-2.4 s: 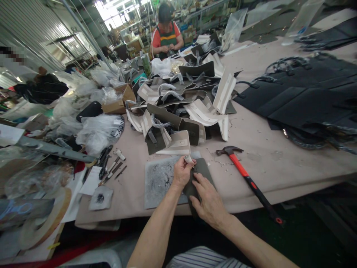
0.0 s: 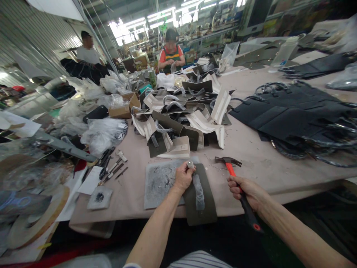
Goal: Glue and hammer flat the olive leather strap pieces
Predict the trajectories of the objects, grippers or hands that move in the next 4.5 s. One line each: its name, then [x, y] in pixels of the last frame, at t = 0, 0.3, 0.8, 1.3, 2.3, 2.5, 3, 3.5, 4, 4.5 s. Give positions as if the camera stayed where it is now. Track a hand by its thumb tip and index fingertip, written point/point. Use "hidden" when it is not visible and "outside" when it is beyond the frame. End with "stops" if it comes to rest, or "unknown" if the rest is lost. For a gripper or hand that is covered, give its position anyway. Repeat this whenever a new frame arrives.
red and black claw hammer: [237, 186] [231, 171] [220, 179] [236, 179] [238, 182] [238, 182] [239, 182] [237, 177] [255, 168] [232, 174]
right hand: [229, 178]/[230, 180] [223, 172]/[230, 179] [217, 174]/[226, 182] [231, 177]/[234, 177] [199, 187]/[199, 182] [196, 188]/[197, 183] [236, 184]/[238, 180] [231, 171]/[232, 180] [239, 167]/[242, 174] [225, 176]/[232, 183]

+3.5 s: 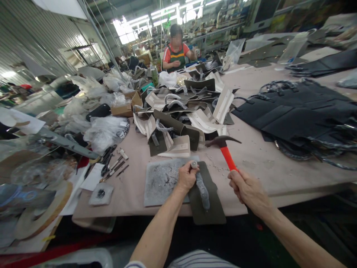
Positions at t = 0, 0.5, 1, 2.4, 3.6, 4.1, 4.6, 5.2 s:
red and black claw hammer: [237, 177] [253, 168] [231, 175] hidden [210, 172] stops
cylindrical metal punch: [194, 165] [195, 165] [195, 165] [175, 169] hidden [177, 169] [182, 166] [187, 162]
olive leather panel with handle: [205, 194] [205, 194] [205, 194] [234, 176] hidden hidden hidden hidden
olive leather panel with handle: [158, 141] [158, 141] [158, 141] [158, 141] [158, 141] [155, 144] [188, 179] [201, 194]
left hand: [196, 169]/[198, 167] [197, 169]/[199, 167] [197, 170]/[200, 167] [181, 170]/[177, 166] unknown
right hand: [231, 172]/[232, 180] [238, 167]/[242, 175] [225, 176]/[231, 183] [224, 171]/[210, 168] [167, 151]/[167, 147] [150, 147]/[149, 145] [183, 175]/[180, 156] [197, 193]/[196, 185]

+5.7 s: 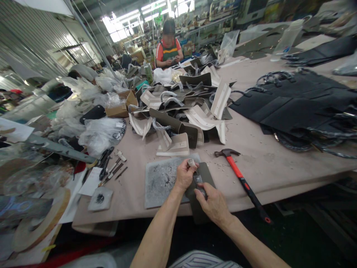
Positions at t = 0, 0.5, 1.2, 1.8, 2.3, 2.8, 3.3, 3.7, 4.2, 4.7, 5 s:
red and black claw hammer: [242, 178] [242, 180] [231, 182] [246, 169] [236, 174] [237, 177] [237, 177] [237, 177] [233, 173] [234, 181] [233, 175]
cylindrical metal punch: [191, 163] [196, 167] [195, 168] [195, 166] [196, 168] [190, 162] [173, 155] [185, 161] [186, 161] [189, 163] [192, 165]
left hand: [197, 165]/[196, 164] [198, 170]/[199, 167] [197, 171]/[200, 170] [199, 171]/[200, 170] [199, 172]/[200, 166] [198, 162]/[196, 161] [180, 156]/[175, 152] [190, 163]/[187, 160] [192, 164]/[189, 162] [193, 168]/[193, 164] [193, 169]/[196, 166]
right hand: [197, 190]/[198, 187] [233, 180]/[236, 174] [228, 180]/[238, 187] [235, 175]/[242, 182] [232, 173]/[235, 177] [201, 192]/[196, 192] [201, 181]/[201, 171] [193, 185]/[196, 177] [222, 174]/[226, 169] [228, 179]/[228, 182] [226, 176]/[235, 184]

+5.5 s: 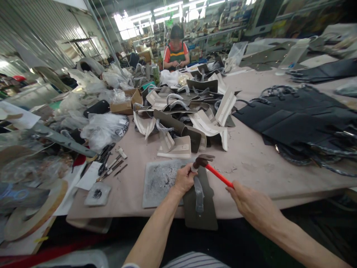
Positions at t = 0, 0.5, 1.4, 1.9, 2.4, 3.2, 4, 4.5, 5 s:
red and black claw hammer: [231, 187] [233, 181] [205, 178] [179, 175] [179, 175] [179, 175] [179, 175] [237, 181] [245, 173]
cylindrical metal punch: [193, 170] [193, 168] [177, 169] [177, 171] [177, 172] [174, 169] [189, 160] [190, 160] [194, 163]
olive leather panel with handle: [200, 199] [200, 199] [234, 176] hidden hidden hidden hidden hidden hidden
olive leather panel with handle: [176, 148] [176, 148] [176, 148] [176, 148] [173, 149] [192, 145] [201, 192] stops
left hand: [195, 172]/[197, 170] [196, 172]/[196, 169] [183, 171]/[180, 167] [184, 174]/[183, 170] [183, 173]/[184, 169] [179, 169]/[177, 167] [195, 162]/[192, 160] [196, 161]/[193, 160] [197, 167]/[199, 165]
right hand: [230, 186]/[238, 194] [216, 188]/[213, 178] [215, 171]/[205, 170] unknown

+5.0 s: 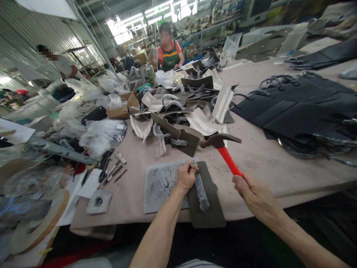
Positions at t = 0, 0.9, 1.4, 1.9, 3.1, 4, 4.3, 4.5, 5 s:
red and black claw hammer: [239, 176] [239, 180] [244, 180] [244, 180] [244, 180] [243, 179] [237, 193] [282, 177] [247, 180]
cylindrical metal punch: [193, 165] [194, 167] [188, 163] [177, 161] [193, 168] [198, 172] stops
olive leather panel with handle: [204, 195] [204, 195] [203, 194] [208, 202] [203, 196] [207, 202] stops
left hand: [196, 169]/[198, 166] [197, 170]/[199, 168] [195, 164]/[192, 163] [185, 162]/[182, 161] [198, 172]/[198, 169] [199, 176]/[202, 175] stops
right hand: [232, 178]/[236, 188] [239, 183]/[246, 191] [207, 201]/[197, 199] [201, 184]/[202, 177] [198, 197]/[202, 182] [236, 176]/[240, 184] [235, 194]/[243, 200] [257, 187]/[259, 188] [238, 181]/[246, 189]

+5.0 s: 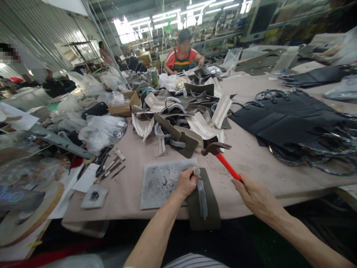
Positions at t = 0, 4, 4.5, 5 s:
cylindrical metal punch: [196, 172] hidden hidden [170, 168]
olive leather panel with handle: [143, 127] [152, 134] [171, 155] [205, 193]
right hand: [232, 180]/[239, 188] [153, 146]/[154, 143] unknown

